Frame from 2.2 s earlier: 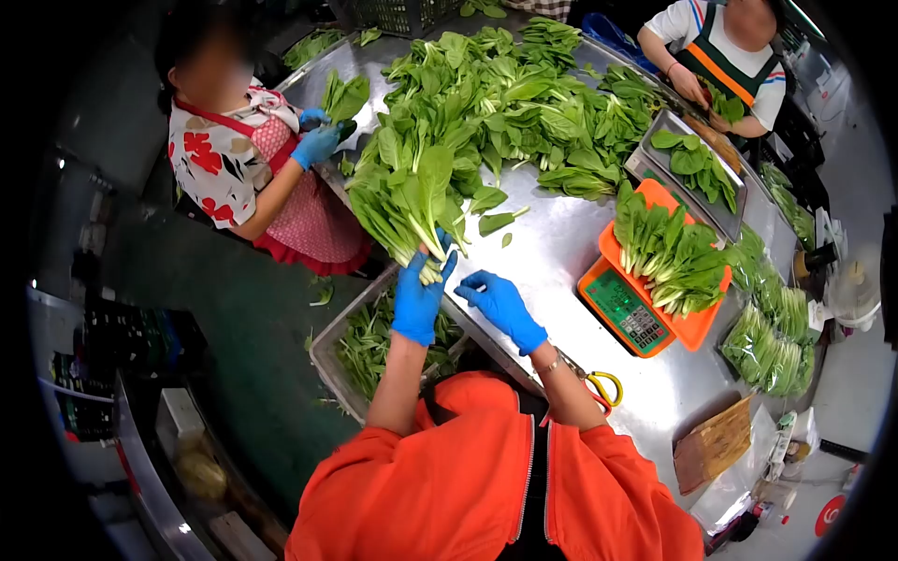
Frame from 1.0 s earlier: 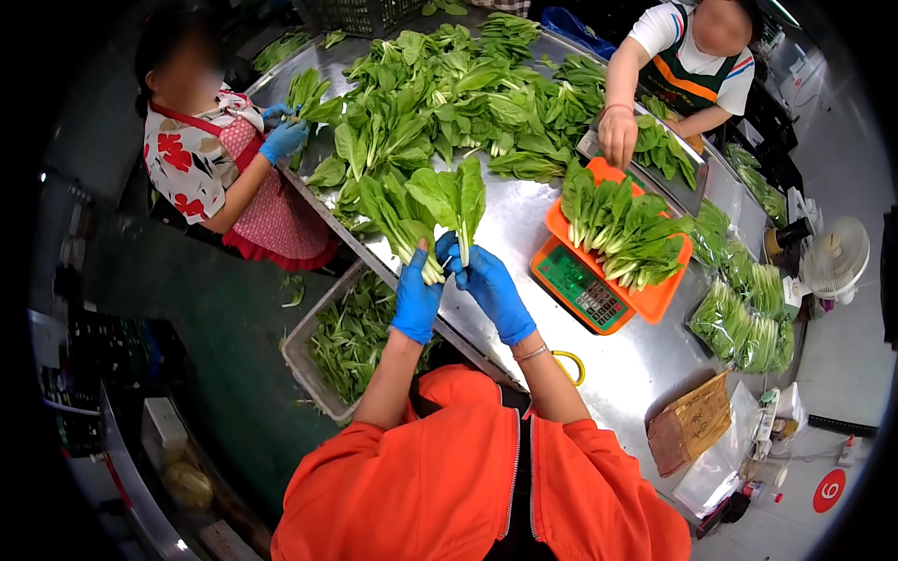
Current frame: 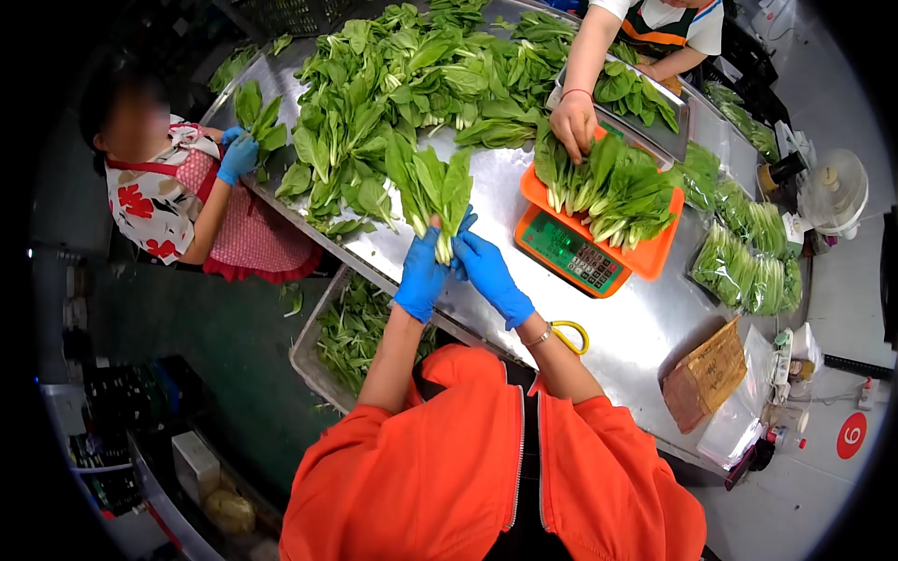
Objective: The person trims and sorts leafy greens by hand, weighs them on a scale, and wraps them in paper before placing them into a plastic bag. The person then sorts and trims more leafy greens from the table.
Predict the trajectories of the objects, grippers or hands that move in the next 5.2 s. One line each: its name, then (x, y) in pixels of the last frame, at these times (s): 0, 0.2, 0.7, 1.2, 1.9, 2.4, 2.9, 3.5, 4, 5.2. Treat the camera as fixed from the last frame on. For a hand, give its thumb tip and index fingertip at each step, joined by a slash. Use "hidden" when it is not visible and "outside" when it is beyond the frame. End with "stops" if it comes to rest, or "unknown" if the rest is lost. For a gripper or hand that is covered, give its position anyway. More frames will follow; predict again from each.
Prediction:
bunch of leafy greens: (432, 194) (440, 190) (505, 191) (467, 208) (485, 140) (495, 120) (573, 128) (517, 125) (522, 134) (561, 112)
left hand: (435, 216)/(461, 212) (455, 225)/(459, 214) (496, 243)/(475, 206) (485, 261)/(490, 262) (516, 173)/(520, 168) (531, 159)/(536, 158) (573, 170)/(570, 164) (532, 168)/(529, 164) (545, 178)/(538, 168) (560, 153)/(543, 139)
right hand: (456, 239)/(450, 253) (466, 245)/(469, 250) (496, 206)/(484, 202) (475, 241)/(480, 228) (551, 179)/(566, 165) (563, 178)/(571, 175) (541, 224)/(539, 215) (579, 191)/(587, 187) (583, 183)/(579, 174) (587, 195)/(584, 189)

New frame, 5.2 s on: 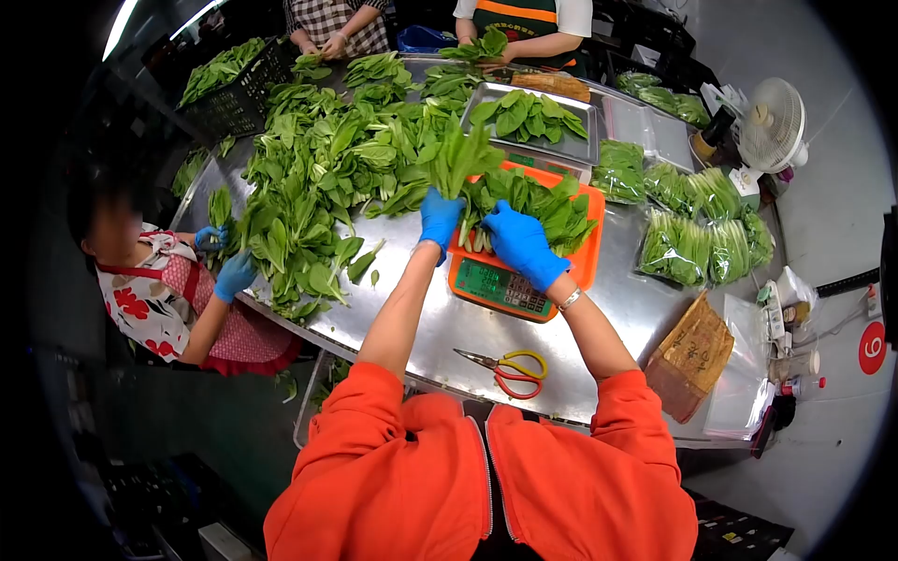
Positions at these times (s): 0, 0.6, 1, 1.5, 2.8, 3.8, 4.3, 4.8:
bunch of leafy greens: (456, 161) (420, 177) (409, 172) (430, 190) (445, 191) (468, 180) (476, 188) (482, 199)
single green leaf stalk: hidden hidden hidden hidden hidden hidden (528, 154) (500, 271)
left hand: (464, 199)/(448, 191) (435, 208)/(421, 198) (439, 204)/(442, 196) (454, 218)/(457, 216) (457, 218)/(468, 219) (470, 212)/(460, 210) (498, 215)/(482, 213) (475, 212)/(453, 226)
right hand: (493, 230)/(489, 226) (483, 234)/(488, 225) (486, 236)/(492, 230) (485, 237)/(487, 226) (465, 218)/(481, 199) (482, 187)/(485, 179) (525, 188)/(526, 181) (494, 307)/(497, 295)

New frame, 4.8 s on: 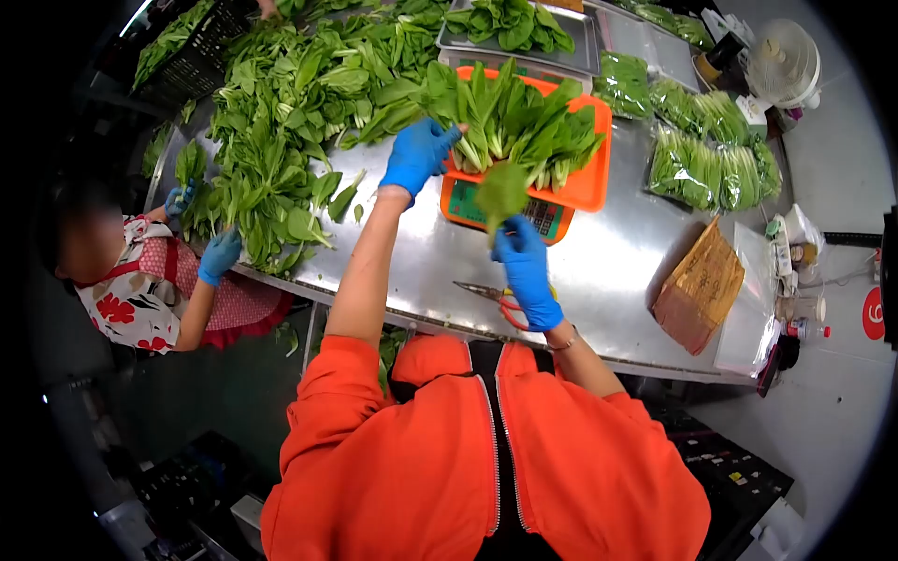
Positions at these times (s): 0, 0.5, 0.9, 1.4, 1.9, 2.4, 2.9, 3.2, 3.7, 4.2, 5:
bunch of leafy greens: (474, 112) (471, 109) (494, 104) (477, 116) (477, 116) (477, 116) (491, 114) (481, 117) stops
small bunch of leafy greens: hidden hidden hidden hidden hidden hidden hidden hidden (296, 70) (307, 59) (286, 156)
single green leaf stalk: (501, 194) (451, 106) (474, 89) hidden hidden hidden hidden hidden hidden hidden hidden
left hand: (467, 127)/(441, 146) (464, 134)/(429, 134) (486, 120)/(448, 108) (448, 118)/(415, 138) (427, 143)/(399, 154) (399, 155)/(385, 140) (485, 124)/(458, 84) (456, 125)/(438, 115) (283, 99)/(285, 94) (297, 82)/(300, 77) (311, 180)/(316, 173)
right hand: (498, 235)/(499, 221) (480, 174)/(496, 146) (473, 165)/(480, 149) (504, 190)/(508, 186) (520, 233)/(522, 234) (521, 225)/(523, 225) (526, 111)/(534, 100) (504, 143)/(504, 126) (408, 239)/(403, 233) (386, 217)/(385, 213) (311, 164)/(312, 161)

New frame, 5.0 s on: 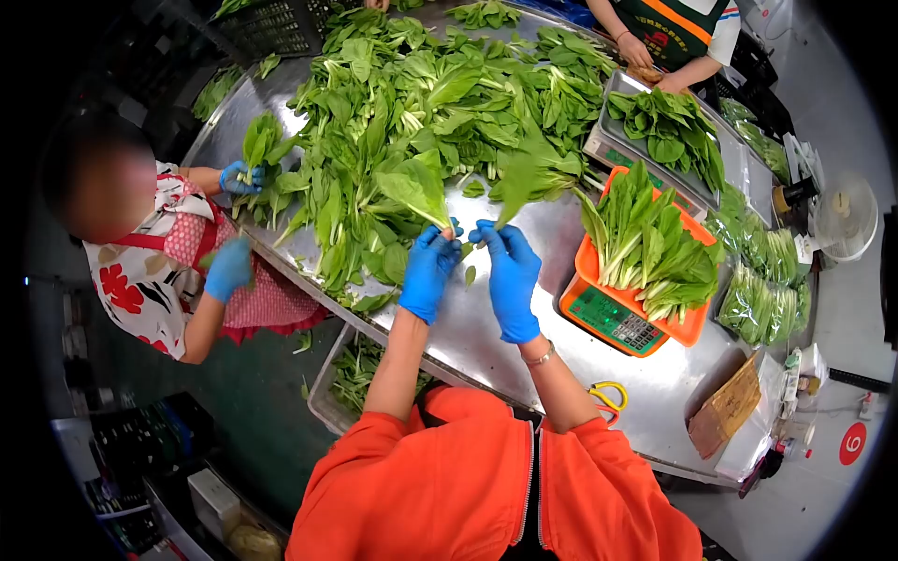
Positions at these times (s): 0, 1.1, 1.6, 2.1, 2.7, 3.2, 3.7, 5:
small bunch of leafy greens: (420, 191) (425, 203) (422, 220) (407, 230) (395, 235) (394, 269) (425, 245) (362, 257)
left hand: (445, 233)/(451, 225) (455, 243)/(452, 230) (461, 259)/(463, 236) (436, 257)/(446, 248) (429, 258)/(430, 242) (436, 270)/(446, 264) (461, 264)/(465, 260) (402, 267)/(397, 256)
right hand: (481, 234)/(479, 227) (474, 257)/(481, 253) (469, 254)/(471, 242) (525, 203)/(542, 178) (511, 236)/(512, 240) (520, 257)/(511, 251) (492, 279)/(483, 273) (493, 251)/(516, 232)

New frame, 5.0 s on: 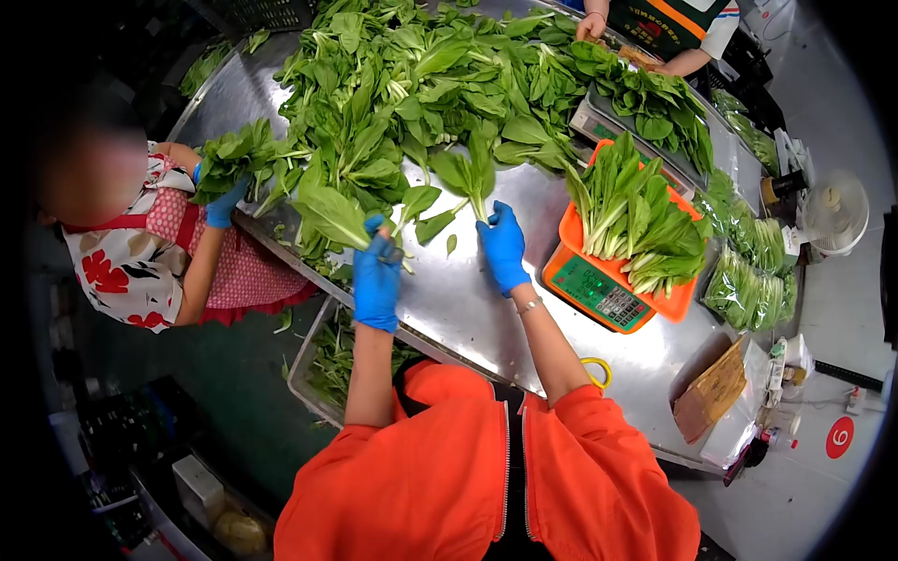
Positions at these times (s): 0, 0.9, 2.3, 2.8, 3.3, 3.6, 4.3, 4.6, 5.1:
small bunch of leafy greens: (341, 220) (425, 187) (390, 324) (425, 311) (622, 276) (672, 211) (659, 220) stops
left hand: (382, 231)/(377, 220) (452, 231)/(447, 221) (430, 329)/(441, 302) (478, 347)/(474, 331) (572, 343)/(565, 312) (654, 258)/(650, 237) (495, 280)/(485, 264) (428, 311)/(415, 297) (447, 292)/(431, 276)
right hand: (475, 220)/(499, 202) (454, 249)/(461, 246) (544, 326)/(533, 330) (506, 373)/(508, 338) (599, 328)/(597, 305) (706, 296)/(709, 279) (700, 301)/(692, 297) (578, 367)/(572, 365) (546, 367)/(543, 365)

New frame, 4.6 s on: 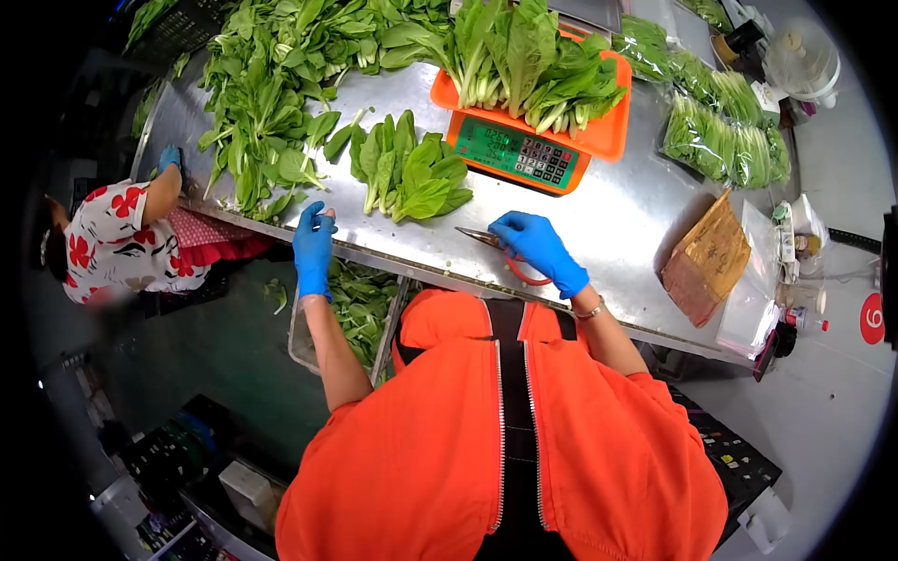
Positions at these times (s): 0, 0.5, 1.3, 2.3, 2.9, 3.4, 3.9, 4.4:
left hand: (331, 211)/(322, 204) (351, 192)/(342, 186) (331, 169)/(310, 154) (273, 208)/(261, 195) (277, 212)/(273, 206) (237, 234)/(239, 231) (277, 211)/(270, 214) (265, 232)/(258, 239)
right hand: (497, 229)/(495, 232) (460, 237)/(464, 240) (425, 198)/(435, 207) (429, 220)/(429, 226) (439, 228)/(437, 233) (420, 233)/(418, 239) (436, 233)/(435, 241) (671, 259)/(697, 258)

